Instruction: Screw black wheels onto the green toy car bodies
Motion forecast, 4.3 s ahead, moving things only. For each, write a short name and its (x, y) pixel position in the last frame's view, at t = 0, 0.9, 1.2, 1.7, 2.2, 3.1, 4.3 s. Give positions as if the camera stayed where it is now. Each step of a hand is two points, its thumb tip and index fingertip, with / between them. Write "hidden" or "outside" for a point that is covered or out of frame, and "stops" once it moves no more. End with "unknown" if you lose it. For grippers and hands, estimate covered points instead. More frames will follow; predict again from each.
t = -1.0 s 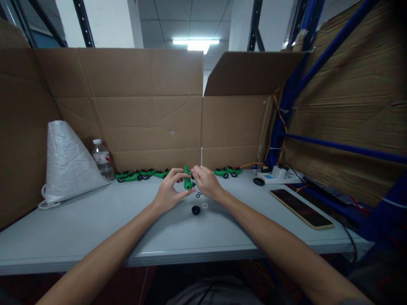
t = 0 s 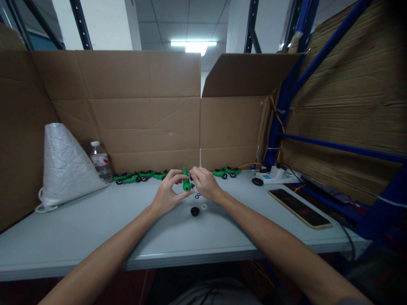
left hand: (192, 191)/(190, 180) (189, 186)/(188, 179) (187, 179)/(186, 179) (180, 170)/(186, 180) (178, 170)/(185, 180) (189, 184)/(183, 182) (182, 174)/(184, 179)

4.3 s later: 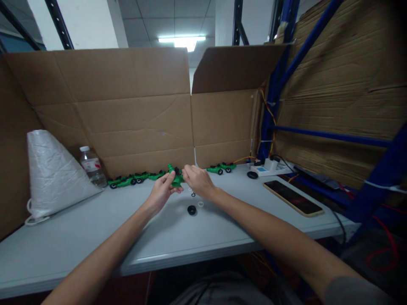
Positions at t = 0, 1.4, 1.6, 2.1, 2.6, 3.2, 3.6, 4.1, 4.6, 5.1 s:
left hand: (176, 173)/(179, 179) (184, 186)/(184, 180) (184, 187)/(185, 178) (184, 189)/(186, 180) (184, 185)/(180, 177) (181, 184)/(176, 177) (181, 183)/(177, 176) (183, 185)/(178, 178) stops

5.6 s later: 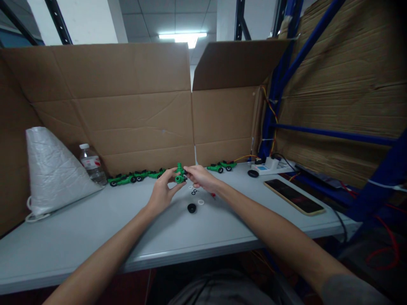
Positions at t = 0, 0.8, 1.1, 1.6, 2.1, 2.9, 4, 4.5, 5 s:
left hand: (185, 184)/(181, 177) (184, 184)/(180, 175) (183, 185)/(181, 177) (180, 185)/(181, 179) (182, 184)/(181, 179) (176, 175)/(177, 174) (185, 179)/(177, 177) (177, 172)/(177, 175) (186, 185)/(180, 180)
right hand: (183, 166)/(188, 174) (184, 175)/(185, 177) (185, 174)/(187, 177) (183, 167)/(187, 175) (184, 166)/(187, 174) (183, 174)/(183, 178) (185, 167)/(186, 172) (183, 172)/(184, 176) (182, 167)/(185, 175)

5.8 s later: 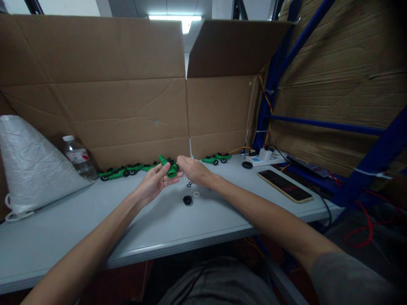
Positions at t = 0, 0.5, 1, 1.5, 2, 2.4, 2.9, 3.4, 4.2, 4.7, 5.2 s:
green toy car body: (170, 168) (171, 163) (174, 168) (170, 170) (168, 169) (165, 171) (169, 175) (173, 182) (175, 184) stops
left hand: (172, 165)/(173, 167) (178, 171)/(169, 170) (179, 177)/(170, 174) (172, 166)/(168, 171) (170, 165)/(168, 169) (172, 168)/(170, 169) (177, 173)/(175, 177) (179, 177)/(176, 182) (176, 181)/(172, 182) (179, 183)/(175, 180) (179, 184)/(177, 182)
right hand: (179, 166)/(180, 170) (177, 161)/(180, 168) (178, 163)/(181, 171) (193, 168)/(196, 168) (194, 173)/(198, 173) (190, 183)/(192, 180) (194, 184)/(193, 182) (193, 182)/(194, 183) (189, 173)/(186, 175) (180, 175)/(178, 176) (179, 175)/(178, 177)

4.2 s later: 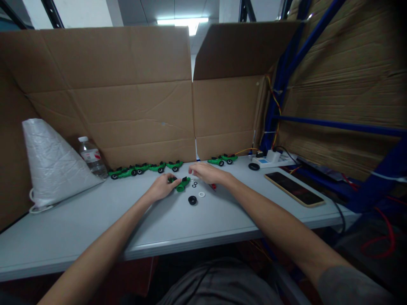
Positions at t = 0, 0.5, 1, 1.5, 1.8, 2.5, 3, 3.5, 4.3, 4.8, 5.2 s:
purple-handled screwdriver: (202, 177) (202, 177) (202, 177) (202, 177) (202, 177) (202, 177) (202, 177) (202, 177) (193, 170) (187, 166) (184, 175)
left hand: (182, 181)/(178, 181) (185, 183)/(180, 180) (185, 183)/(182, 182) (186, 184)/(183, 184) (184, 184)/(183, 184) (183, 182)/(183, 176) (185, 178)/(188, 178) (183, 179)/(184, 178) (182, 176)/(182, 177) (183, 181)/(182, 178) (184, 184)/(182, 183)
right hand: (195, 174)/(191, 175) (185, 175)/(183, 176) (185, 175)/(183, 177) (184, 178)/(183, 179) (185, 177)/(182, 180) (187, 173)/(185, 174) (196, 175)/(199, 172) (200, 169)/(203, 167) (195, 164)/(198, 160) (185, 170)/(185, 169) (181, 179)/(184, 181)

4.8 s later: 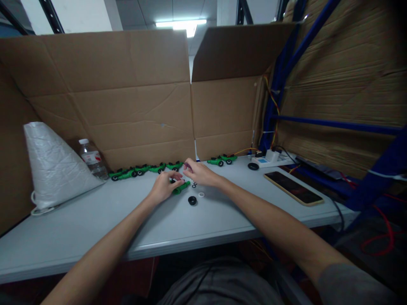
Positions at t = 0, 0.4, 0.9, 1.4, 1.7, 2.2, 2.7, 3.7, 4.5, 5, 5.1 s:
purple-handled screwdriver: (187, 167) (184, 176) (184, 177) (182, 178) (183, 176) (181, 177) (183, 177) (193, 157) (187, 162) stops
left hand: (184, 182)/(182, 179) (184, 185)/(182, 184) (184, 184)/(182, 185) (183, 185)/(181, 185) (182, 183)/(180, 186) (182, 182)/(181, 184) (184, 188)/(183, 182) (183, 183)/(183, 182) (187, 184)/(185, 186) stops
right hand: (185, 171)/(185, 169) (182, 180)/(184, 182) (182, 180)/(184, 183) (181, 181)/(183, 182) (181, 180)/(184, 181) (181, 180)/(183, 181) (182, 180)/(183, 181) (189, 157)/(189, 163) (183, 160)/(183, 164) stops

